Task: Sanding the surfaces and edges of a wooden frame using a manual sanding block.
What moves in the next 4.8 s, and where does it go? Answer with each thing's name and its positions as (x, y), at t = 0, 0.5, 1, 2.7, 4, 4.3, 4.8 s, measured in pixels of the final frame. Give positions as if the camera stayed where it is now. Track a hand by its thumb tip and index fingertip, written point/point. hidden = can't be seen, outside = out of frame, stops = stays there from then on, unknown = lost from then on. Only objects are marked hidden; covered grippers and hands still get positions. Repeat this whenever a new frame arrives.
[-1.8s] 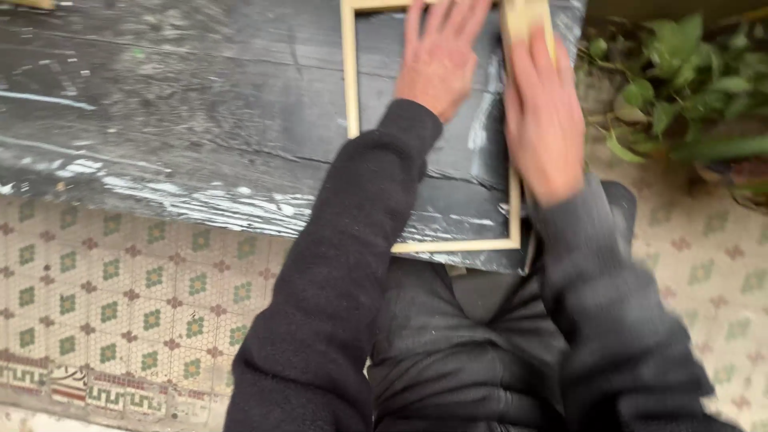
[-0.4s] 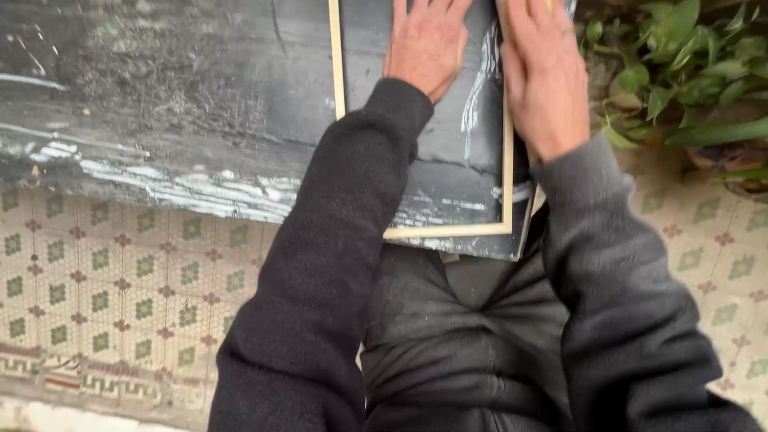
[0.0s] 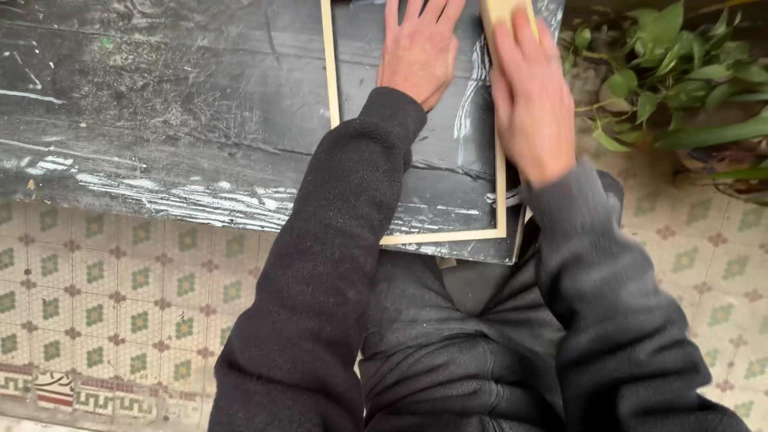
rectangular wooden frame: (415, 114) (415, 107) (414, 106) (426, 95) (405, 118) (389, 141) (384, 137)
sanding block: (518, 58) (519, 44) (519, 140) (652, 249) (645, 233) (593, 170) (525, 158)
left hand: (451, 32)/outside (446, 27)/outside (445, 30)/outside (441, 41)/(423, 50) (463, 75)/(483, 63) (424, 73)/(444, 28) (435, 98)/(468, 45)
right hand: (498, 87)/(500, 37) (493, 75)/(497, 21) (493, 141)/(494, 89) (648, 251)/(647, 257) (623, 234)/(658, 192) (569, 169)/(582, 123) (506, 169)/(500, 118)

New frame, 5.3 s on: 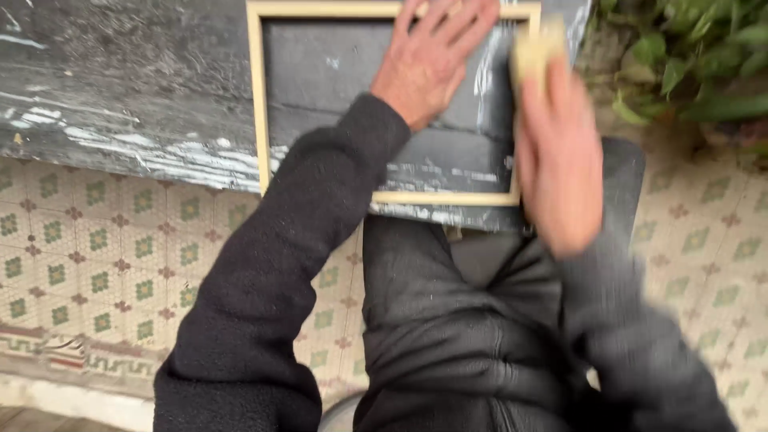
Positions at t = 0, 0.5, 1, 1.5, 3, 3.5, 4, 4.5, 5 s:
sanding block: (546, 108) (541, 219) (548, 98) (542, 137) (540, 79) (534, 198) (535, 162) (536, 70) (531, 183)
left hand: (458, 63)/outside (454, 68)/(493, 8) (452, 72)/(490, 11) (450, 62)/(488, 6) (444, 56)/outside (442, 63)/(480, 0) (442, 61)/outside (441, 58)/outside (441, 67)/(477, 3)
right hand: (523, 118)/(537, 75) (517, 224)/(519, 181) (525, 117)/(532, 67) (518, 154)/(516, 84) (516, 94)/(524, 46) (511, 191)/(507, 138) (508, 173)/(503, 125) (515, 102)/(517, 53) (512, 189)/(509, 143)

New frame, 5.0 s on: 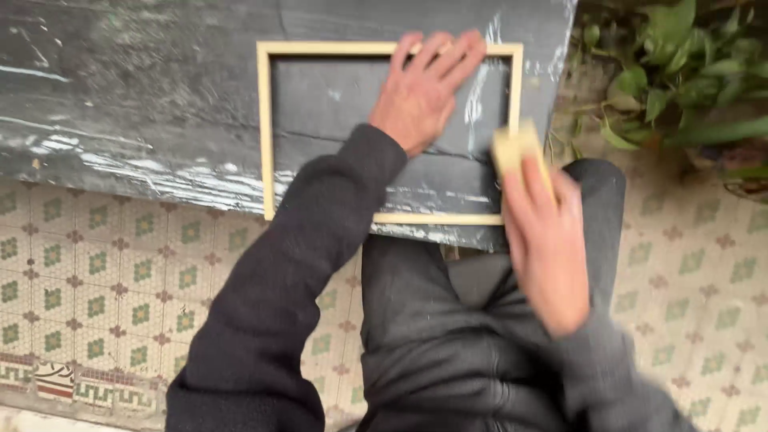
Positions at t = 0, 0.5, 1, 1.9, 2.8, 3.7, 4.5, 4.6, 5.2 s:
rectangular wooden frame: (389, 134) (393, 134) (388, 132) (398, 133) (420, 141) (420, 141) (420, 141) (420, 141) (405, 144)
sanding block: (532, 204) (533, 223) (535, 119) (561, 113) (623, 225) (640, 269) (620, 269) (620, 270) (550, 175)
left hand: (446, 96)/(480, 41) (448, 99)/(481, 47) (445, 95)/(476, 42) (447, 98)/(482, 47) (507, 175)/(517, 109) (524, 146)/(526, 81) (529, 178)/(532, 109) (530, 197)/(533, 129) (456, 114)/(491, 63)
right hand: (514, 210)/(512, 168) (513, 220)/(508, 176) (514, 129)/(516, 89) (551, 104)/(561, 59) (628, 213)/(639, 182) (653, 253)/(670, 211) (626, 254)/(640, 214) (627, 254)/(640, 213) (521, 184)/(520, 137)

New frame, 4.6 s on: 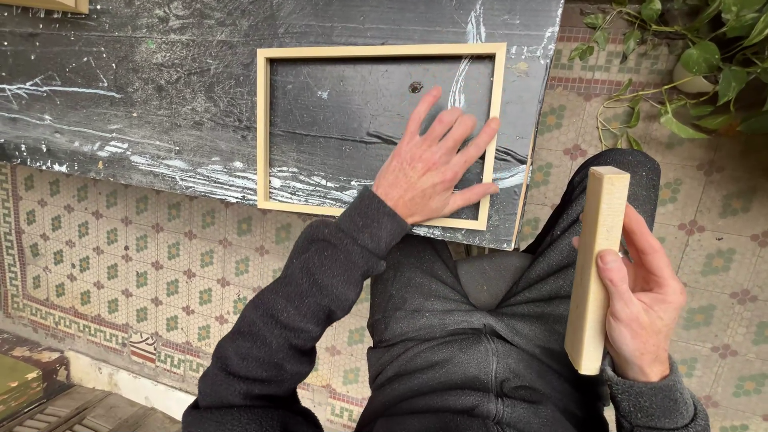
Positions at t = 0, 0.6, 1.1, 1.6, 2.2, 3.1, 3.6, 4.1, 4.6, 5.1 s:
rectangular wooden frame: (379, 136) (360, 140) (352, 142) (354, 140) stops
sanding block: (596, 270) (500, 167) (486, 191) (484, 140) (491, 203) (486, 170) (487, 181) (488, 132) (482, 225) (492, 124)
left hand: (497, 190)/(493, 118) (427, 106)/(452, 51) (424, 108)/(446, 51) (427, 108)/(446, 50) (427, 116)/(452, 59) (435, 112)/(445, 51) (437, 113)/(444, 49) (434, 106)/(446, 46) (436, 117)/(450, 55) (433, 110)/(444, 54)
right hand: (603, 253)/(623, 207) (476, 177)/(466, 128) (466, 200)/(460, 152) (466, 151)/(458, 99) (474, 211)/(465, 166) (468, 185)/(465, 141) (466, 196)/(458, 149) (470, 142)/(460, 92) (465, 209)/(457, 163) (472, 155)/(470, 113)

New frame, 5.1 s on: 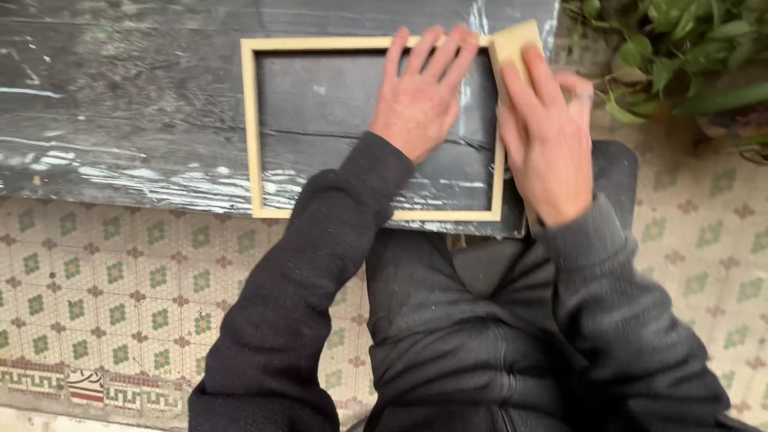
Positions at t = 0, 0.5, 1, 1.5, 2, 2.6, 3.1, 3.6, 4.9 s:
rectangular wooden frame: (377, 130) (380, 133) (382, 134) (382, 134) (382, 134) (382, 134) (386, 123) (365, 165) (514, 136)
sanding block: (533, 102) (533, 182) (612, 176) (609, 200) (607, 216) (613, 204) (635, 233) (626, 243) (491, 167)
left hand: (451, 93)/(470, 32) (454, 99)/(477, 36) (454, 106)/(499, 53) (467, 233)/(494, 181) (472, 233)/(491, 182) (498, 171)/(502, 88) (397, 205)/(398, 222) (368, 244)/(365, 233) (416, 207)/(395, 192)
right hand: (508, 136)/(511, 91) (505, 194)/(508, 149) (597, 162)/(622, 112) (596, 197)/(618, 158) (593, 221)/(616, 189) (601, 206)/(632, 167) (689, 195)/(651, 156) (673, 208)/(637, 175) (485, 211)/(462, 187)

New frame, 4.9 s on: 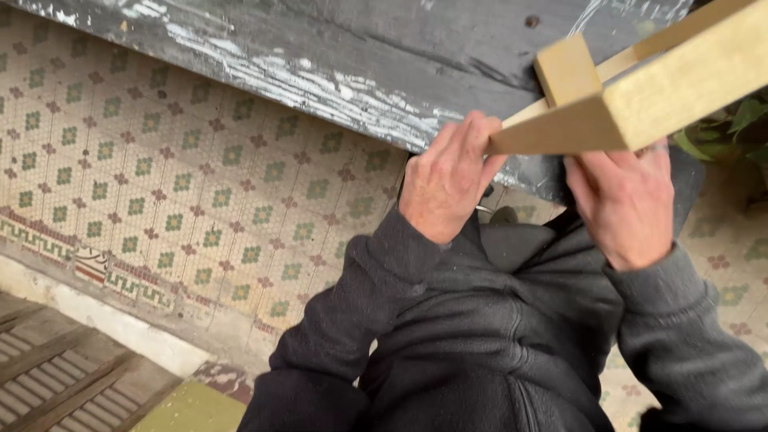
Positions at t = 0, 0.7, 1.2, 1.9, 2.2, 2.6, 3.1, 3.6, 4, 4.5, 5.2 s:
rectangular wooden frame: (648, 78) (639, 80) (643, 83) (657, 73) (638, 68) (649, 77) (626, 73) (611, 58) (611, 50) (602, 54) (605, 44)
sanding block: (588, 126) (538, 146) (586, 133) (535, 151) (547, 136) (560, 169) (641, 96) (690, 127) (684, 104) (698, 121) (661, 107)
left hand: (499, 148)/(489, 120) (504, 151)/(491, 120) (500, 150)/(489, 122) (498, 152)/(492, 119) (500, 153)/(489, 120) (508, 154)/(500, 117) (500, 149)/(497, 127) (503, 142)/(493, 117) (512, 147)/(495, 128) (507, 145)/(493, 130) (517, 136)/(504, 119)
right hand: (564, 175)/(550, 141) (538, 180)/(532, 152) (570, 174)/(567, 150) (547, 188)/(542, 159) (562, 166)/(560, 140) (548, 206)/(540, 164) (623, 140)/(622, 95) (623, 164)/(623, 119) (647, 117)/(653, 67) (634, 162)/(636, 108) (634, 119)/(639, 63)

